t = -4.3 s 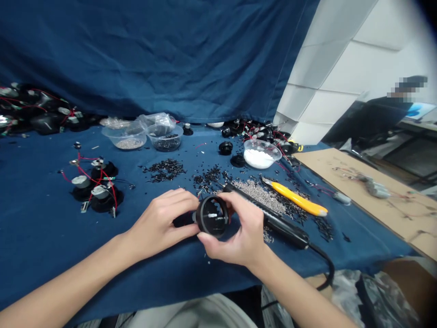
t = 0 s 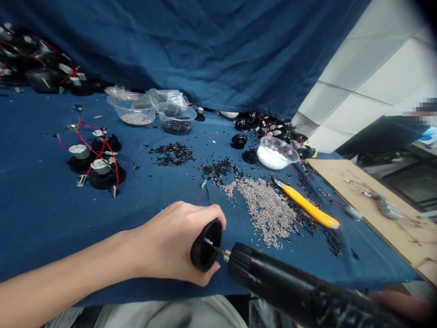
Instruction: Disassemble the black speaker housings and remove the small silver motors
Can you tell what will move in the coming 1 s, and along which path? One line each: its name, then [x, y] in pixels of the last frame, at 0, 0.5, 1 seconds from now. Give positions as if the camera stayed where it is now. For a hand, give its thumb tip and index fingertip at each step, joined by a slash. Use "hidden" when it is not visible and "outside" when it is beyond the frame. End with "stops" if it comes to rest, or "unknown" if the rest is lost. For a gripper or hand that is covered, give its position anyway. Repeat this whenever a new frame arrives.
black round speaker housing: [206, 245] [204, 246] [204, 222]
left hand: [206, 259]/[218, 241] [210, 278]/[224, 240] [215, 254]/[229, 204]

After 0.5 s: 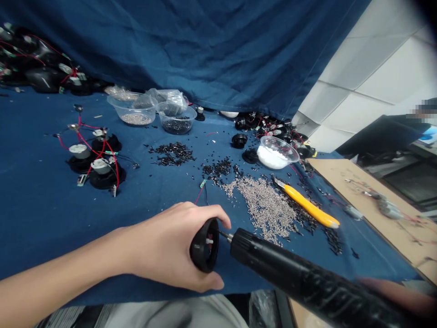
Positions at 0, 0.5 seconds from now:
black round speaker housing: [204, 245] [204, 222]
left hand: [210, 277]/[224, 239] [215, 253]/[229, 203]

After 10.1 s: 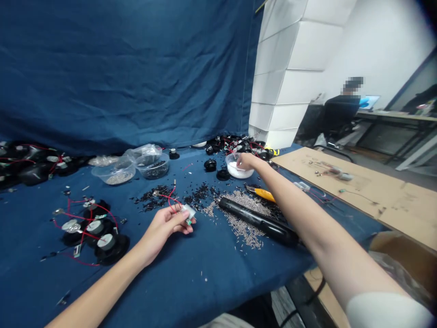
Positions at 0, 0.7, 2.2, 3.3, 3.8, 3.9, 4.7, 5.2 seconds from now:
small silver motor with red wires: [188, 212] [174, 203] [183, 209] [178, 206] [177, 208] [177, 208] [181, 211] [180, 210]
tiny white plastic gear: hidden [184, 203] [193, 209] [188, 208] [188, 210] [188, 210] [191, 212] hidden
left hand: [193, 212]/[190, 216] [178, 201]/[176, 204] [191, 212]/[189, 210] [185, 208]/[183, 206] [183, 209]/[182, 208] [183, 209]/[182, 207] [186, 214]/[187, 213] [186, 212]/[186, 212]
right hand: [234, 165]/[237, 163] [188, 200]/[189, 198] [189, 207]/[189, 209] [188, 210]/[192, 221] [189, 212]/[191, 220] [189, 212]/[192, 221] [189, 211]/[202, 224] [191, 213]/[198, 226]

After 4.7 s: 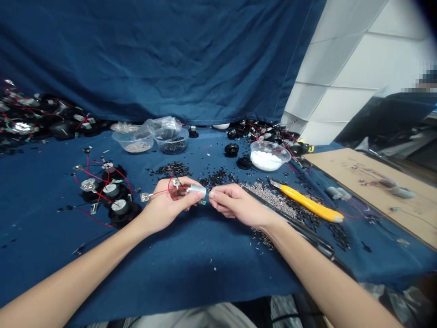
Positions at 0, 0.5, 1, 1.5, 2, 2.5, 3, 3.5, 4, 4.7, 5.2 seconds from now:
small silver motor with red wires: [197, 190] [197, 189] [198, 194] [199, 193] [198, 198] [190, 193] [191, 197] [184, 196] [181, 206] [181, 206] hidden
tiny white plastic gear: [210, 193] hidden hidden hidden [203, 221] [202, 219] [198, 222] [202, 199] [203, 204] [209, 204] [207, 199]
left hand: [204, 194]/[204, 194] [204, 192]/[203, 192] [205, 198]/[204, 197] [206, 199]/[203, 198] [207, 204]/[205, 202] [202, 196]/[198, 197] [200, 202]/[198, 202] [198, 200]/[191, 205] [203, 209]/[202, 192] [210, 206]/[210, 211] [209, 202]/[208, 207]
right hand: [207, 192]/[220, 209] [209, 194]/[214, 210] [208, 201]/[217, 214] [207, 202]/[214, 214] [207, 201]/[209, 214] [204, 218]/[203, 220] [200, 220]/[201, 221] [201, 202]/[205, 202] [203, 206]/[208, 211] [298, 201]/[303, 199] [294, 213]/[286, 204]

